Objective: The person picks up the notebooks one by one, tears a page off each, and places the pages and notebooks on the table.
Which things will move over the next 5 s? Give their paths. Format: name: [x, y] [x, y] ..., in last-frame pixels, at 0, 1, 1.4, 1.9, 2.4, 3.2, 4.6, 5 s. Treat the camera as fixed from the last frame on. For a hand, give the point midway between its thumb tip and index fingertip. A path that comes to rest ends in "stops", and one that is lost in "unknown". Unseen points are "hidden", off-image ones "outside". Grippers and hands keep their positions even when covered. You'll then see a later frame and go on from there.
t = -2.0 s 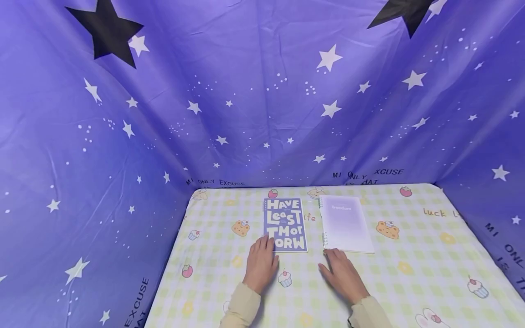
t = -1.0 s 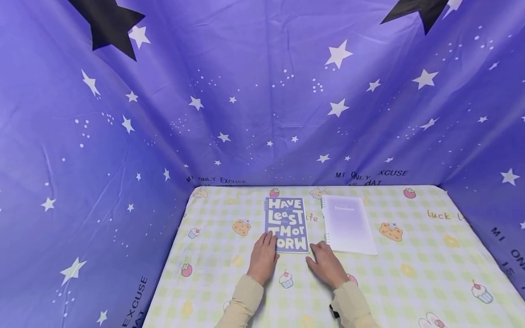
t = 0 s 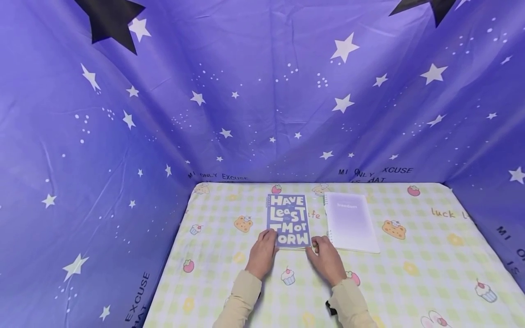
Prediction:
blue spiral notebook with white lettering: [288, 220] [287, 219] [287, 218] [287, 217] [285, 218] [282, 217] [273, 218] [271, 219]
left hand: [284, 241] [284, 241] [286, 240] [285, 237] [281, 236] [279, 232] [255, 225] [249, 223]
right hand: [315, 246] [310, 238] [310, 235] [306, 232] [297, 226] [285, 223] [265, 232] [262, 235]

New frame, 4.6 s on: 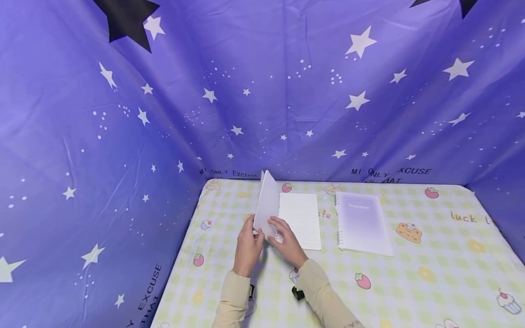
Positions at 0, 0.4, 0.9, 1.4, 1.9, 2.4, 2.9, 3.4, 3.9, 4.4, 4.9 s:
left hand: [265, 223] [259, 221] [248, 226] [245, 232] [244, 236] [246, 237] [255, 230] [272, 228] [281, 232] stops
right hand: [275, 230] [271, 233] [272, 242] [274, 245] [274, 247] [273, 248] [279, 242] [296, 231] [316, 225] [321, 225] [321, 225]

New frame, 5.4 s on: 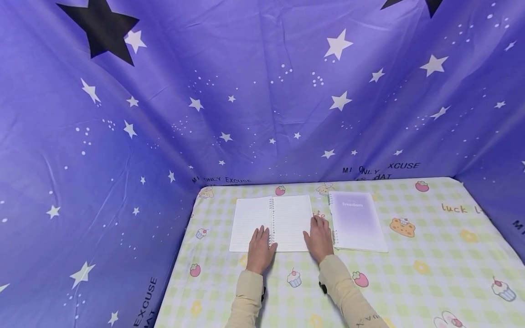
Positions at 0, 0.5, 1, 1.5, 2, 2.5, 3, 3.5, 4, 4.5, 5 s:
right hand: [316, 225] [316, 222] [314, 225] [312, 226] [308, 230] [305, 233] [302, 236] [302, 238] [301, 239] stops

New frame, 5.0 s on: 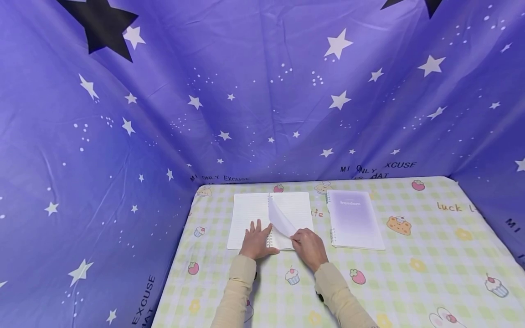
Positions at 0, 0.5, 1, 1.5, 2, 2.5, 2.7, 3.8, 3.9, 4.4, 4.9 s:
white notebook page: [283, 221] [281, 219] [284, 216] [284, 217] [280, 218] [277, 222] [277, 224] [279, 239] [280, 240] [284, 252] [285, 253]
right hand: [298, 241] [299, 237] [297, 217] [297, 222] [291, 228] [291, 234] [291, 236] [295, 247] [296, 248] [303, 253] [307, 260]

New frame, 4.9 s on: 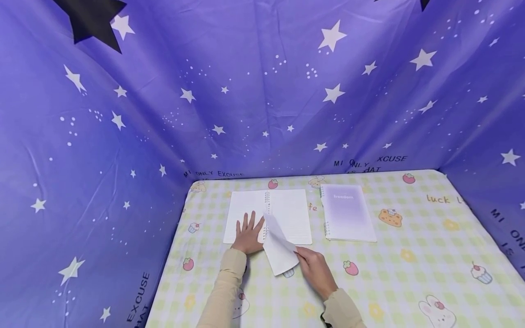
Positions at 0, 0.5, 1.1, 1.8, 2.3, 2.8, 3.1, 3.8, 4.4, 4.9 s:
white notebook page: [280, 247] [277, 249] [280, 262] [290, 263] [295, 266] [292, 262] [292, 261] [289, 269] [290, 279] [291, 284]
left hand: [273, 232] [272, 230] [273, 232] [273, 232] [271, 239] [276, 252] [275, 250] [273, 258] [273, 266] [274, 269]
right hand: [301, 253] [301, 257] [303, 261] [310, 260] [311, 253] [312, 250] [312, 252] [317, 264] [316, 272] [316, 276]

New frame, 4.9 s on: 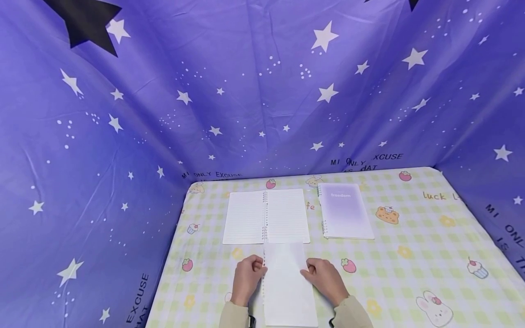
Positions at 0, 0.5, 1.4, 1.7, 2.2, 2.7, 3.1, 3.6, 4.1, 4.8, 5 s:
left hand: [272, 268] [272, 269] [271, 268] [271, 266] [265, 258] [249, 243] [240, 237] stops
right hand: [314, 274] [313, 274] [312, 269] [313, 266] [309, 261] [297, 250] [287, 243] [277, 238] [266, 237] stops

